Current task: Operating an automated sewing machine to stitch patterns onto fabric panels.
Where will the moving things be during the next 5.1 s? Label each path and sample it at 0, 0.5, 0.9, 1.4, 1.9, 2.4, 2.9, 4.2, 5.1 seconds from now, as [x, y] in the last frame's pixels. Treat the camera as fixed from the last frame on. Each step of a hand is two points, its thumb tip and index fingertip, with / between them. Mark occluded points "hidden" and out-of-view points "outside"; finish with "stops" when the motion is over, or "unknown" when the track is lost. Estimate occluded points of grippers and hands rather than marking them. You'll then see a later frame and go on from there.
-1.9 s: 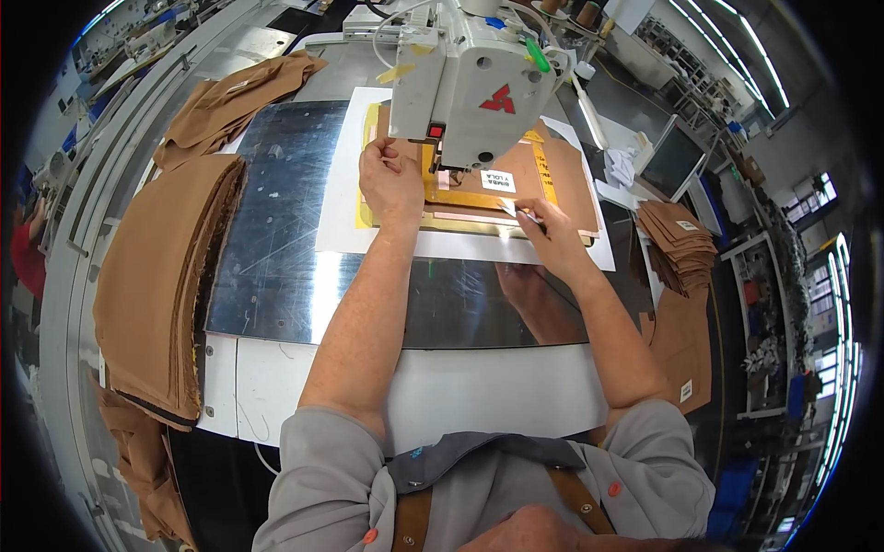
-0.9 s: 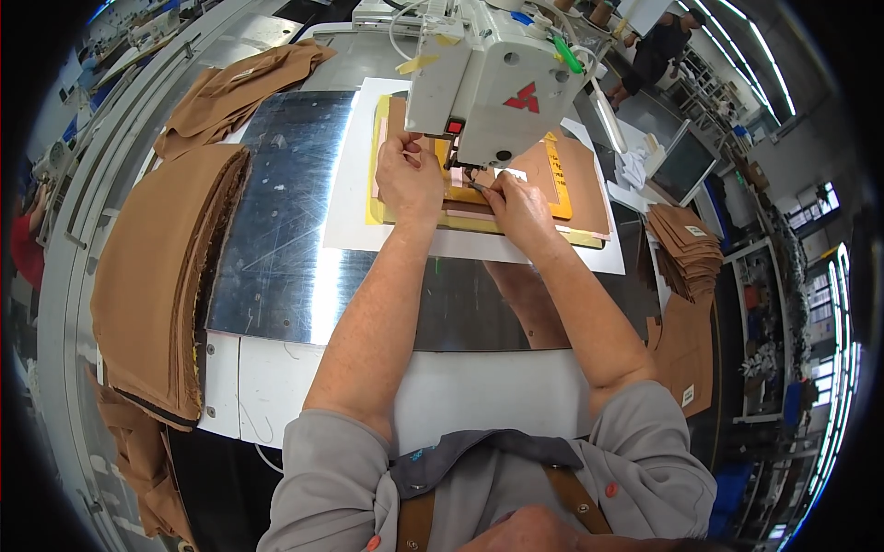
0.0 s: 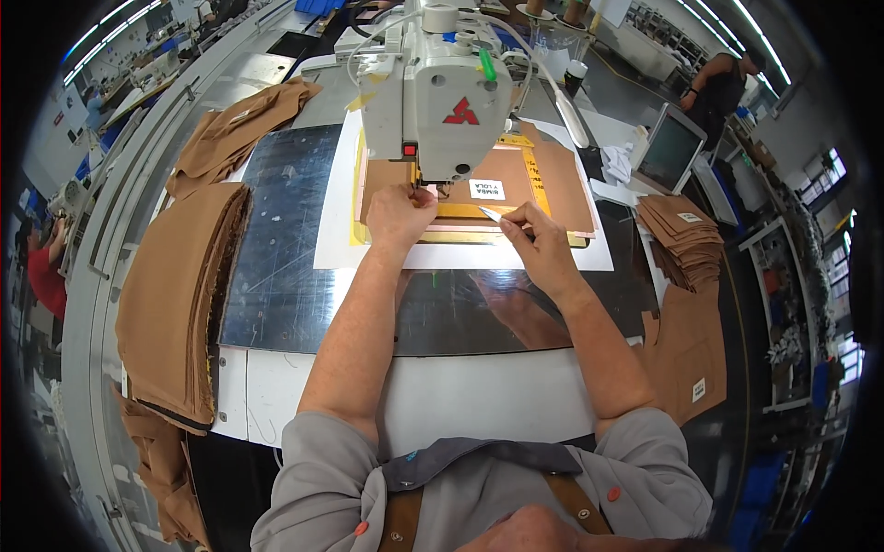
dark thread snips with cord: [500, 218] [546, 278] [611, 278] [630, 264] [632, 268] [634, 284] stops
left hand: [429, 201]/[424, 206] [464, 264]/[439, 284] [308, 262]/[295, 278] [276, 242]/[261, 251] [402, 239]/[390, 202] [402, 230]/[373, 202] [433, 246]/[415, 200] [432, 246]/[419, 210] [430, 242]/[417, 209]
right hand: [501, 225]/[508, 224] [540, 285]/[545, 280] [603, 283]/[610, 278] [623, 274]/[636, 253] [624, 273]/[635, 254] [632, 213]/[644, 197] [510, 288]/[519, 257] [455, 175]/[458, 163] [459, 172]/[466, 162]

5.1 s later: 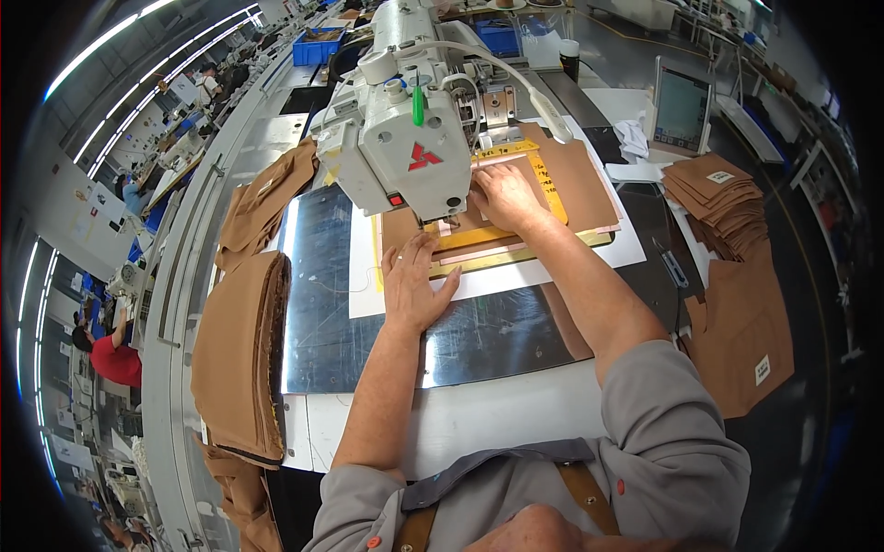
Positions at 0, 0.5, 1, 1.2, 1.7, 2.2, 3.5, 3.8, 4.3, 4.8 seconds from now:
left hand: [453, 272]/[435, 243] [450, 270]/[430, 241] [461, 272]/[434, 235] [447, 265]/[411, 237] [458, 281]/[439, 248] [499, 276]/[461, 235] [502, 275]/[466, 233] [513, 273]/[468, 235] [499, 272]/[467, 230] [457, 282]/[425, 240]
right hand: [472, 194]/[477, 182] [480, 193]/[483, 180] [475, 196]/[476, 178] [467, 197]/[464, 177] [454, 203]/[453, 185] [456, 208]/[458, 190] [457, 200]/[451, 186] [462, 205]/[457, 186] stops

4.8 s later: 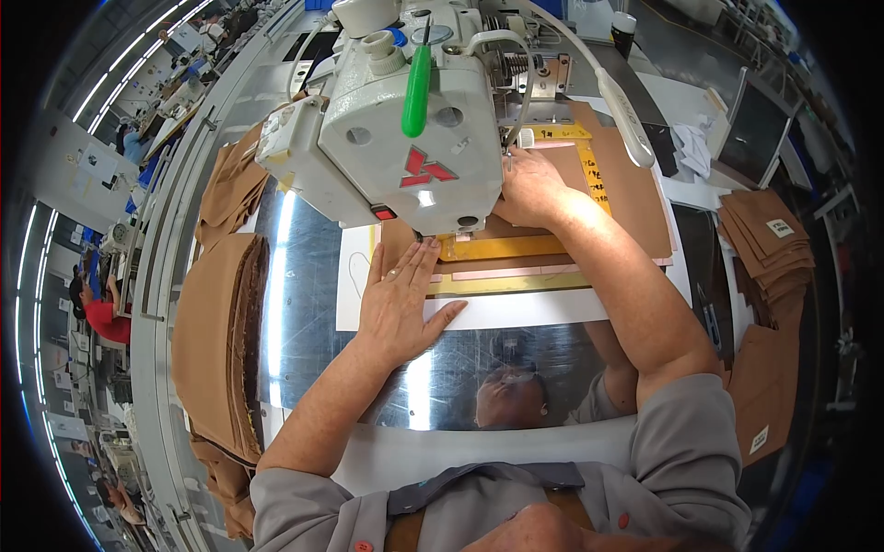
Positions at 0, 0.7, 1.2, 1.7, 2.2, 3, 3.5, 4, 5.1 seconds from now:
brown fabric panel with labeled pocket: [522, 197] [525, 214] [525, 239] [529, 266] [528, 285] [535, 279] [537, 280] [536, 280] [529, 283]
left hand: [462, 300]/[428, 240] [464, 338]/[429, 267] [489, 345]/[480, 282] [493, 379]/[483, 311] [490, 401]/[485, 337] [505, 315]/[490, 257] stops
right hand: [479, 198]/[481, 170] [487, 208]/[482, 183] [492, 236]/[480, 202] [497, 267]/[489, 232] [498, 292]/[483, 253] [587, 233]/[597, 220] [590, 227]/[605, 224] [595, 229]/[604, 224] [525, 294]/[523, 235]

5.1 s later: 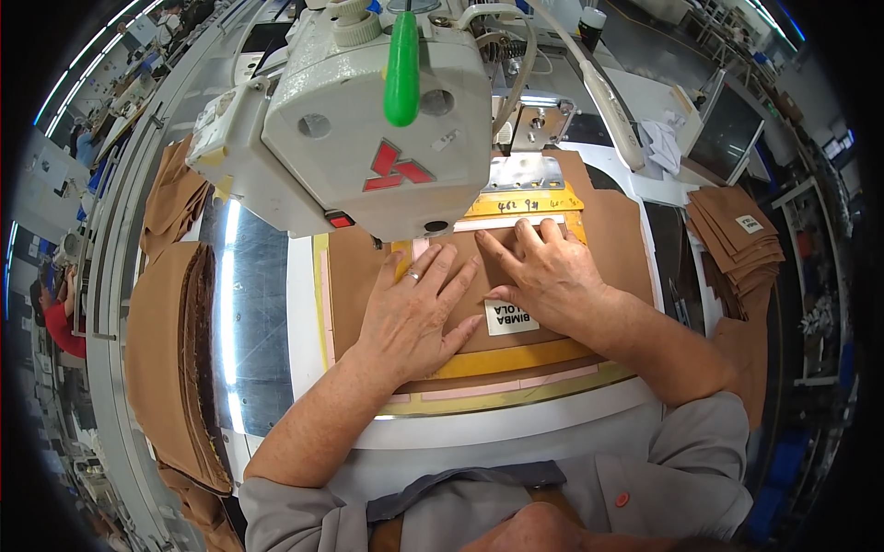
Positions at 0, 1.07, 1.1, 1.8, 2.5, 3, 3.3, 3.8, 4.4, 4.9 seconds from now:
brown fabric panel with labeled pocket: [497, 287] [472, 290] [472, 290] [435, 294] [399, 296] [386, 298] stops
left hand: [473, 321]/[461, 265] [445, 328]/[432, 265] [443, 329]/[431, 264] [414, 328]/[391, 255] [405, 322]/[370, 248] [411, 309]/[403, 252] [427, 301]/[431, 252] [436, 307]/[435, 250] [432, 309]/[435, 247] [437, 304]/[434, 256]
right hand: [493, 298]/[489, 236] [478, 297]/[473, 235] [478, 297]/[472, 235] [481, 296]/[490, 235] [453, 309]/[469, 259] [433, 315]/[450, 261] [445, 318]/[452, 270] [456, 310]/[457, 274] [465, 357]/[463, 349] [467, 358]/[468, 350]

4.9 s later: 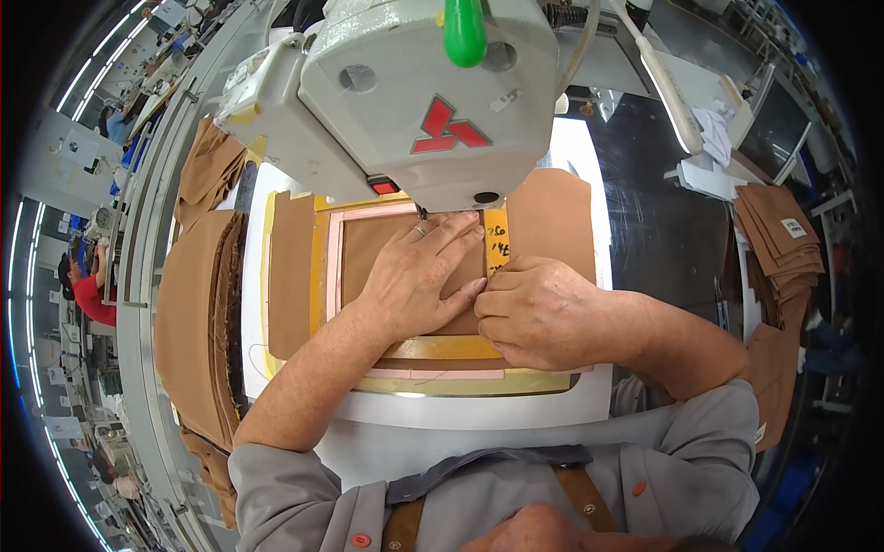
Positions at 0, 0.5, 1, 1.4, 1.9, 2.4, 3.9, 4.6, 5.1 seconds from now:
brown fabric panel with labeled pocket: [418, 276] [416, 265] [414, 238] [415, 218] [414, 205] [418, 202] [526, 157] [528, 161] [539, 315]
left hand: [476, 281]/[477, 231] [472, 276]/[476, 224] [473, 280]/[480, 235] [461, 298]/[466, 256] [468, 276]/[468, 225] [460, 300]/[441, 224] [396, 357]/[360, 313] [409, 220]/[388, 193] [379, 371]/[375, 350]
right hand: [503, 340]/[505, 331] [501, 332]/[499, 319] [503, 310]/[503, 292] [506, 284]/[496, 262] [507, 257]/[511, 238] [503, 251]/[502, 221] [637, 241]/[658, 206] [630, 209]/[630, 187] [657, 361]/[651, 352]

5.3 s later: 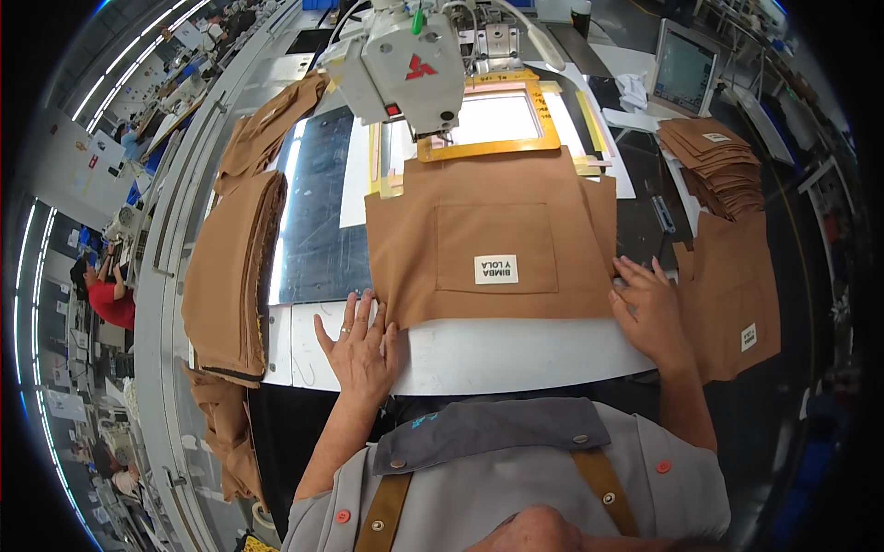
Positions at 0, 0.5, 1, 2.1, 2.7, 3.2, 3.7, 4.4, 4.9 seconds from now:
dark thread snips with cord: [662, 213] [663, 219] [665, 219] [479, 269] [474, 264] [476, 271] [656, 199] [653, 202] [666, 171]
left hand: [386, 329]/[381, 308] [450, 279]/[431, 268] [432, 269]/[430, 264] [433, 257]/[447, 246] [435, 259]/[435, 254] [431, 252]/[431, 247] [363, 194]/[364, 199] [277, 326]/[273, 330] [281, 370]/[276, 344]
right hand: [616, 296]/[613, 289] [664, 248]/[670, 232] [663, 219]/[673, 215] [472, 279]/[477, 267] [465, 271]/[477, 260] [467, 277]/[474, 267] [645, 196]/[650, 194] [645, 198]/[653, 193] [665, 175]/[672, 168]

